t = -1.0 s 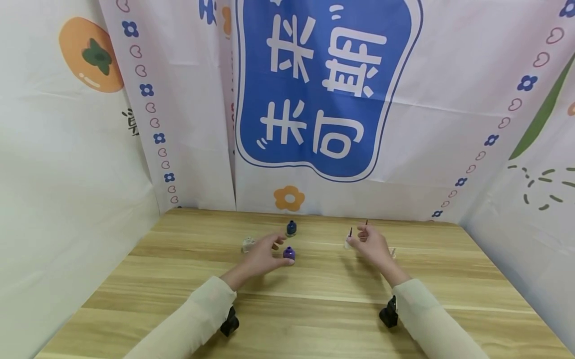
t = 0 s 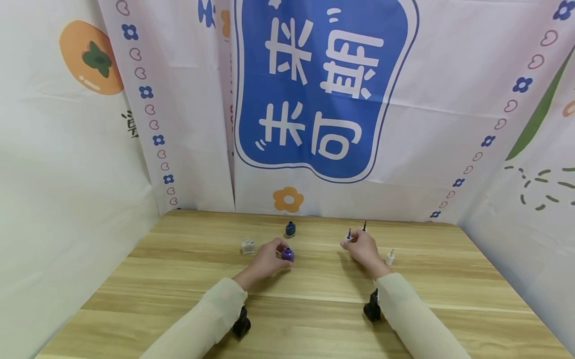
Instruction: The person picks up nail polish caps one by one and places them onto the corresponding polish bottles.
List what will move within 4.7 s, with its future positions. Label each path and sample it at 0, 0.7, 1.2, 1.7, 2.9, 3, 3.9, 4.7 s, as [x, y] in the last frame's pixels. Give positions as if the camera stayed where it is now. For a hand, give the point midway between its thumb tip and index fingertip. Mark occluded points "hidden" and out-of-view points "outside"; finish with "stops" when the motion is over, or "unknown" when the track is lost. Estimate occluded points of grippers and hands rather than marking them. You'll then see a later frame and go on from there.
purple nail polish bottle: [288, 256] [288, 256] [288, 256] [288, 251] [295, 257] [296, 257] [299, 258] [302, 261]
white cap with purple brush: [347, 243] [347, 242] [347, 243] [346, 240] [336, 246] [335, 247] [335, 245] [331, 249]
left hand: [283, 256] [282, 257] [282, 258] [284, 253] [290, 260] [292, 261] [295, 262] [298, 265]
right hand: [338, 239] [338, 243] [338, 243] [337, 241] [324, 249] [324, 250] [323, 248] [319, 252]

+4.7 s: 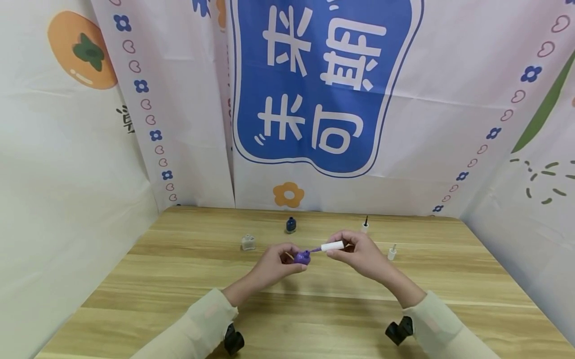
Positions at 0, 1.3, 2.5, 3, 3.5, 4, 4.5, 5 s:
white cap with purple brush: [332, 246] [317, 246] [313, 246] stops
right hand: [319, 249] [305, 250] [301, 246] [302, 250] [302, 251] [302, 250] [302, 253] [303, 248]

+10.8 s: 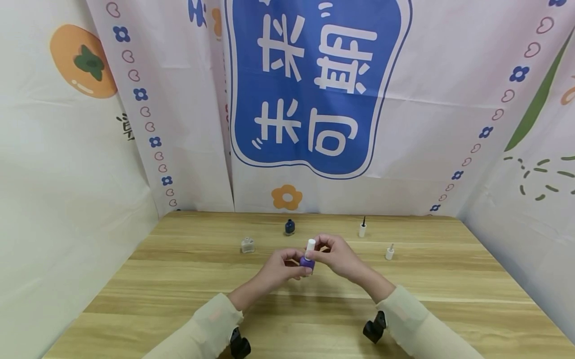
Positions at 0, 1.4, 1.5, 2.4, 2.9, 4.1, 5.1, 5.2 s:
purple nail polish bottle: [307, 264] [306, 266] [306, 266] [306, 264] [309, 260] [318, 252] [323, 253] [323, 253]
white cap with purple brush: [310, 247] [309, 249] [310, 249] [308, 248] [311, 245] [320, 238] [326, 240] [326, 240]
left hand: [303, 265] [303, 267] [303, 267] [301, 265] [304, 262] [311, 251] [317, 253] [318, 254]
right hand: [299, 253] [297, 255] [297, 255] [299, 250] [303, 245] [311, 239] [318, 241] [318, 242]

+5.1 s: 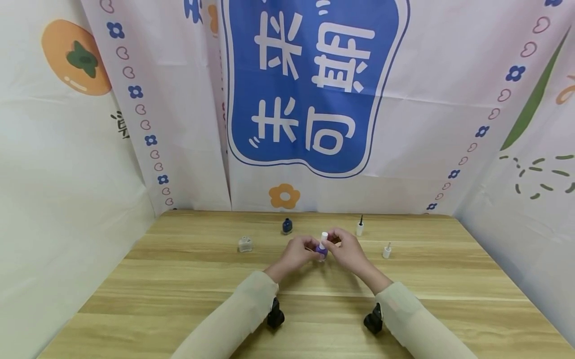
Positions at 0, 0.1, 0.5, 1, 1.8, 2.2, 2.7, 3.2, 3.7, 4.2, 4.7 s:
left hand: [315, 252] [315, 253] [315, 255] [315, 256] [314, 256] [311, 251] [296, 239] [261, 224] [238, 227] [235, 237] [238, 244]
right hand: [315, 240] [315, 241] [315, 243] [314, 244] [313, 246] [316, 239] [330, 233] [361, 227] [386, 228] [386, 240] [380, 250]

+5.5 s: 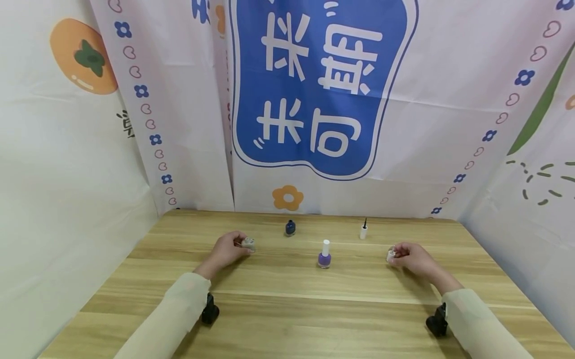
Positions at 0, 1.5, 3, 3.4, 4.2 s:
clear nail polish bottle: [248, 244] [255, 237] [287, 253] [295, 257] [305, 265]
white cap with clear brush: [391, 256] [390, 248] [355, 245] [343, 250] [333, 253]
left hand: [242, 246] [248, 238] [281, 255] [289, 259] [299, 267]
right hand: [382, 257] [378, 249] [345, 248] [333, 253] [318, 256]

